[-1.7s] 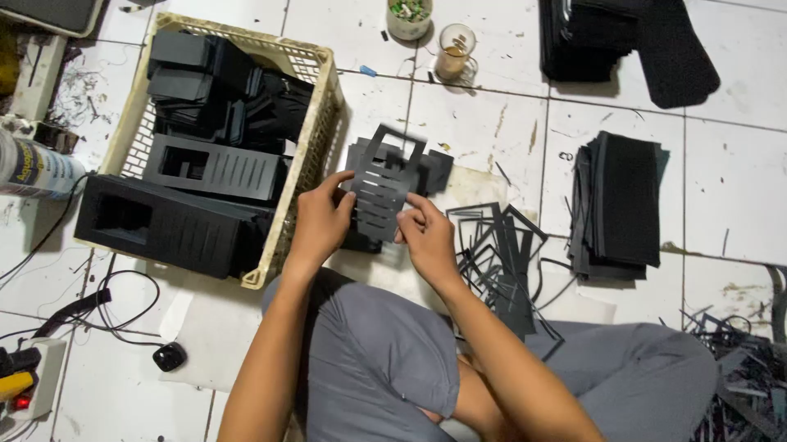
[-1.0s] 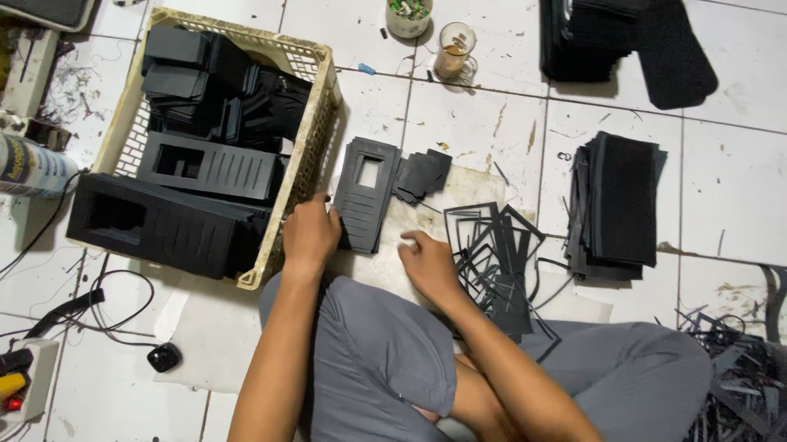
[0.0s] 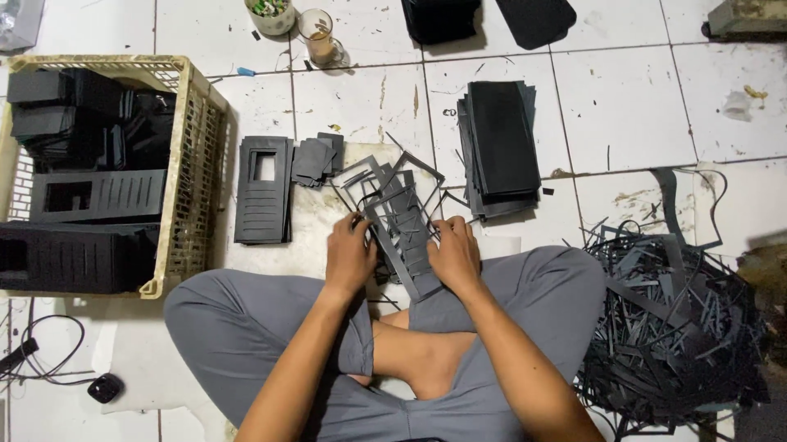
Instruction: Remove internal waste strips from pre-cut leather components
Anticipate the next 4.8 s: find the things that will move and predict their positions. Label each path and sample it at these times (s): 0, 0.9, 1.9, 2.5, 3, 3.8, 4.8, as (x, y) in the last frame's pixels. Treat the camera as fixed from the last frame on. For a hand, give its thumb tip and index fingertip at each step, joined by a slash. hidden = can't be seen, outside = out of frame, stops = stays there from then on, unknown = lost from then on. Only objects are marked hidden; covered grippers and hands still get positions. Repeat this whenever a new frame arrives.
small black leather rectangle: hidden (436, 226) (416, 249) (450, 232) (382, 236) (330, 168) (330, 168)
small black leather rectangle: hidden hidden (382, 239) (396, 261) (382, 245) hidden hidden
left hand: (373, 243)/(371, 223) (379, 244)/(379, 216) (371, 222)/(375, 229) (392, 242)/(397, 247) (358, 220)/(373, 221) (370, 229)/(366, 211) (361, 213)/(380, 196)
right hand: (430, 243)/(434, 226) (445, 242)/(447, 231) (421, 261)/(424, 242) (463, 242)/(465, 237) (389, 230)/(392, 219) (388, 217)/(383, 191) (460, 225)/(453, 219)

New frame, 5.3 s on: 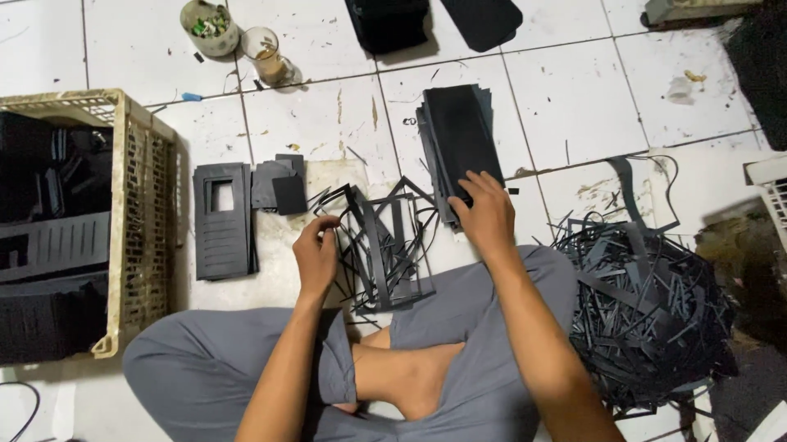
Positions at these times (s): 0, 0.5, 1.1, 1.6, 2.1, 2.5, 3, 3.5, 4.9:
pre-cut black leather panel: (464, 138) (466, 143) (426, 212) (372, 267) (364, 269) (357, 264) (366, 261) (367, 278) (399, 251)
left hand: (329, 233)/(339, 222) (387, 233)/(399, 226) (407, 219)/(413, 226) (357, 257)/(365, 260) (344, 246)/(356, 243) (333, 246)/(352, 243) (350, 254)/(355, 257) (363, 258)/(360, 268) (350, 258)/(352, 238)
right hand: (451, 201)/(460, 183) (473, 184)/(472, 183) (431, 253)/(432, 251) (380, 268)/(381, 256) (381, 269)/(380, 271) (412, 235)/(422, 227) (387, 259)/(387, 246) (386, 244)/(383, 254) (423, 225)/(419, 226)

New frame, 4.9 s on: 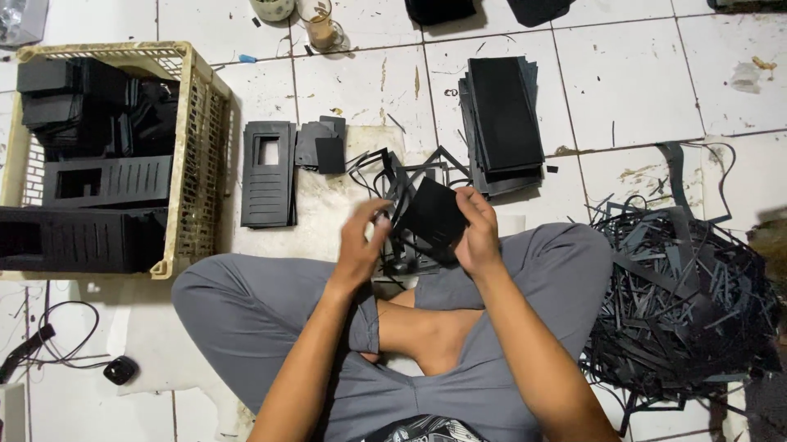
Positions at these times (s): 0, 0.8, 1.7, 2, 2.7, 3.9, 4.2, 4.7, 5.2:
pre-cut black leather panel: (434, 221) (391, 229) (352, 222) (351, 219) (303, 199) (412, 249) (411, 223) (406, 228) (401, 218)
left hand: (388, 217)/(391, 200) (375, 212)/(382, 218) (334, 202)/(339, 200) (332, 204)/(338, 201) (281, 192)/(288, 187) (398, 227)/(401, 231) (382, 214)/(387, 207) (397, 221)/(395, 220) (395, 214)/(396, 212)
right hand: (460, 194)/(456, 195) (406, 229)/(402, 223) (410, 256)/(392, 230) (409, 247)/(401, 246) (414, 266)/(397, 266) (430, 228)/(421, 209) (436, 202)/(429, 198) (402, 230)/(407, 226) (410, 221)/(409, 225)

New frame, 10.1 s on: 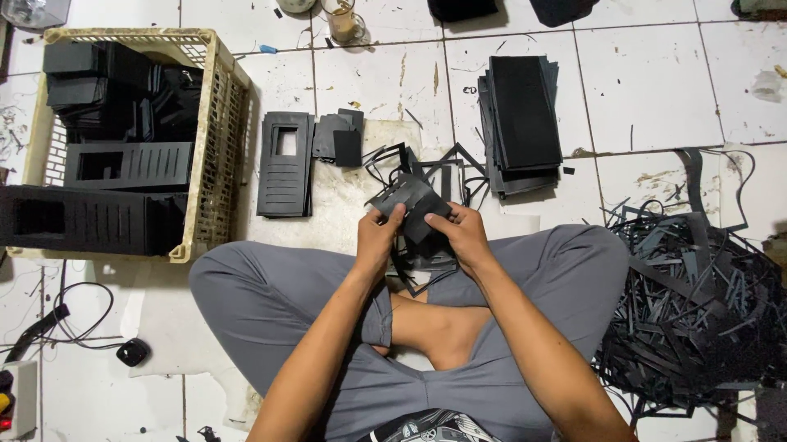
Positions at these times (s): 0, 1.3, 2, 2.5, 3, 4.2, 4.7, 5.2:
left hand: (404, 204)/(403, 210) (418, 217)/(414, 213) (385, 203)/(394, 228) (392, 201)/(401, 203) (412, 215)/(405, 189) (397, 200)/(390, 183) (416, 220)/(400, 184) (414, 223)/(396, 184)
right hand: (428, 219)/(428, 213) (427, 220)/(424, 212) (429, 207)/(420, 197) (425, 216)/(431, 200) (427, 211)/(423, 197) (435, 223)/(429, 230) (429, 214)/(428, 200) (422, 212)/(420, 210)

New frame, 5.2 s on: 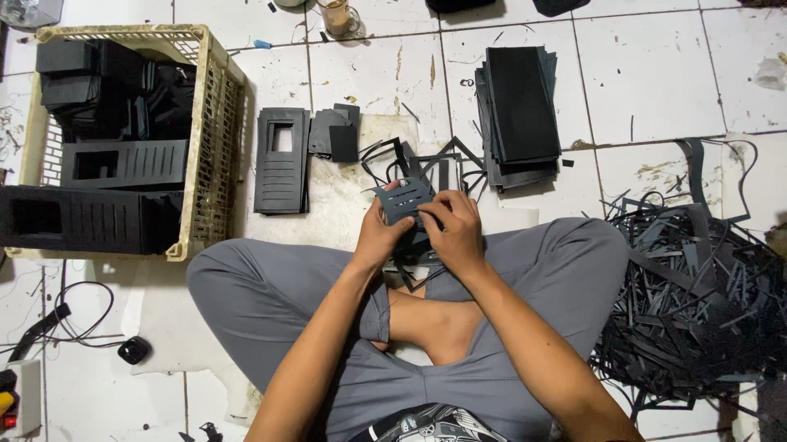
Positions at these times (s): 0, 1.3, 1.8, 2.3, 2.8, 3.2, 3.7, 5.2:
pre-cut black leather panel: (406, 204) (401, 197) (397, 194) (399, 197) (407, 217) (406, 231) (366, 234) (282, 164)
left hand: (414, 222)/(396, 182) (412, 214)/(403, 197) (398, 208)/(394, 192) (383, 200)/(392, 196) (399, 207)/(412, 213) (380, 205)/(403, 196) (341, 221)/(340, 203) (368, 206)/(372, 200)
right hand: (422, 210)/(420, 208) (431, 209)/(425, 199) (416, 230)/(414, 230) (439, 230)/(426, 237) (417, 230)/(409, 216) (433, 220)/(428, 211) (393, 237)/(395, 212) (445, 240)/(448, 207)

